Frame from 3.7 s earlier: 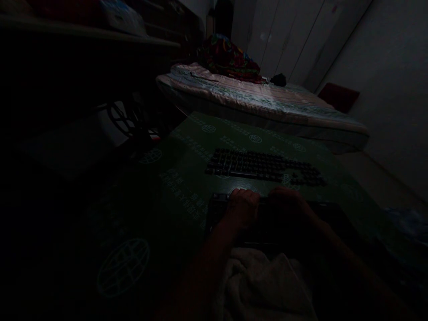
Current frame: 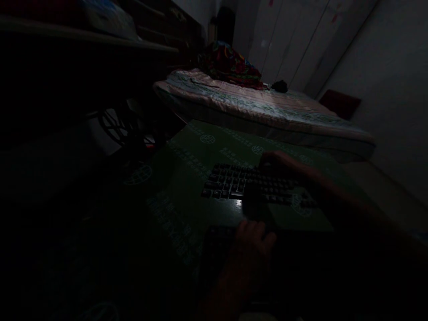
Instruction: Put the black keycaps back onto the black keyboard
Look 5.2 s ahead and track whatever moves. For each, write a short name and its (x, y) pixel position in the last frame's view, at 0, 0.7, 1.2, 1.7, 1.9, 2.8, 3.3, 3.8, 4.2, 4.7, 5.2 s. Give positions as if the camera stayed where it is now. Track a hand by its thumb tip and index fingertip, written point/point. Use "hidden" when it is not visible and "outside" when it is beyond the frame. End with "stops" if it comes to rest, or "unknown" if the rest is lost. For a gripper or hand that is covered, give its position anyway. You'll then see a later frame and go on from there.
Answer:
black keycap: (263, 167) (277, 227) (276, 227) (278, 229) (277, 228) (277, 233) hidden hidden hidden hidden hidden
black keycap: hidden hidden hidden hidden hidden hidden hidden hidden hidden (252, 161) (262, 166)
left hand: (268, 249)/(274, 239) (268, 244)/(274, 237) (268, 246)/(273, 240) (271, 245)/(273, 241) (270, 246)/(272, 243) (273, 247)/(273, 240) (277, 254)/(282, 238) (277, 258)/(280, 239) stops
right hand: (264, 170)/(262, 171) (285, 233)/(281, 233) (285, 233)/(281, 234) (286, 236)/(285, 236) (287, 236)/(285, 236) (277, 248)/(276, 248) (288, 235)/(280, 232) (269, 168)/(263, 169) (258, 165)/(256, 167) (255, 165)/(254, 166) (267, 168)/(265, 172)

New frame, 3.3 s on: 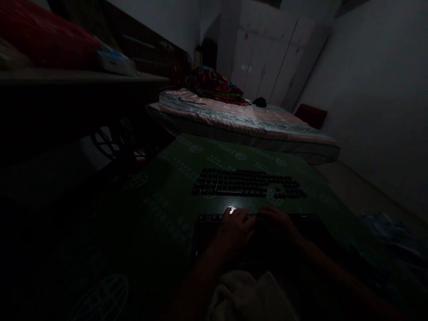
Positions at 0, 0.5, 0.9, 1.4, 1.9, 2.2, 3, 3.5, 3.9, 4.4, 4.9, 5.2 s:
black keycap: hidden hidden hidden (235, 166) (242, 168) (262, 209) (260, 212) (261, 213) (262, 215) hidden hidden hidden
right hand: (261, 218)/(256, 217) (247, 170)/(243, 171) (240, 168)/(238, 170) (238, 168)/(237, 170) (245, 170)/(244, 173) (263, 210)/(262, 215) (263, 216)/(263, 219) unknown

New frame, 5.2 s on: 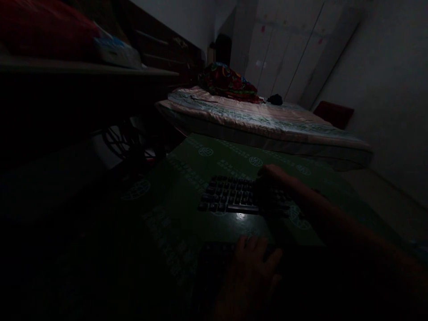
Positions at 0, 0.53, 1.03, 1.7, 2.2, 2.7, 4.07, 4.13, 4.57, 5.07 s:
black keycap: hidden (258, 175) (259, 173) (300, 239) (297, 238) (297, 239) hidden hidden hidden hidden
black keycap: hidden hidden hidden hidden hidden hidden hidden hidden (262, 175) (281, 188)
left hand: (282, 281)/(283, 254) (283, 281)/(283, 254) (282, 280)/(284, 253) (279, 273)/(284, 250) stops
right hand: (265, 179)/(259, 176) (260, 179)/(260, 180) (261, 175)/(261, 177) (307, 251)/(299, 250) (304, 252)/(298, 253) (303, 252)/(298, 253) (268, 179)/(264, 177) (267, 179)/(262, 177) (264, 179)/(264, 180) (282, 195)/(279, 197)

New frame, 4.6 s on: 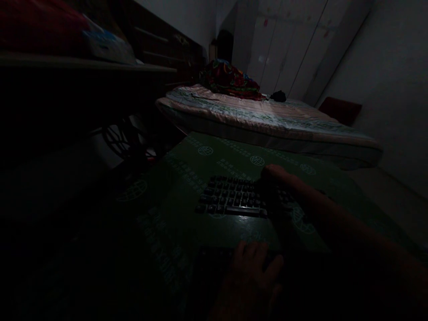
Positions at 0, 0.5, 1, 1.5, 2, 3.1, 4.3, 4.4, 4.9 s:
black keycap: (263, 175) (283, 190) (309, 247) (306, 245) (308, 249) hidden hidden hidden hidden
black keycap: hidden hidden hidden hidden hidden (285, 181) (298, 205) (308, 224) (314, 247)
right hand: (265, 180)/(266, 181) (284, 196)/(281, 199) (315, 254)/(306, 253) (312, 254)/(304, 254) (313, 258)/(305, 259) (285, 186)/(280, 185) (305, 218)/(299, 221) (312, 232)/(305, 234) (321, 255)/(308, 253)

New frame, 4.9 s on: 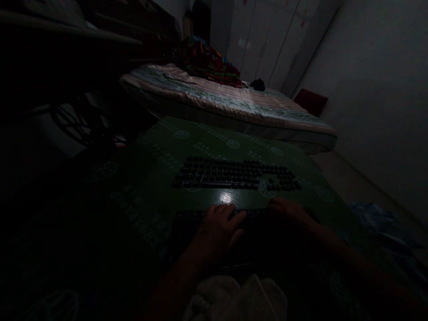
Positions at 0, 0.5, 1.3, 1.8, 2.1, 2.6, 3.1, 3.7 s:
black keycap: hidden hidden hidden (245, 160) (246, 158) (277, 199) (275, 205) (275, 208)
right hand: (274, 212)/(266, 213) (275, 220)/(266, 214) (254, 163)/(251, 163) (247, 162)/(246, 162) (248, 159)/(248, 161) (280, 206)/(274, 206) (280, 212)/(272, 212) (280, 213)/(274, 216)

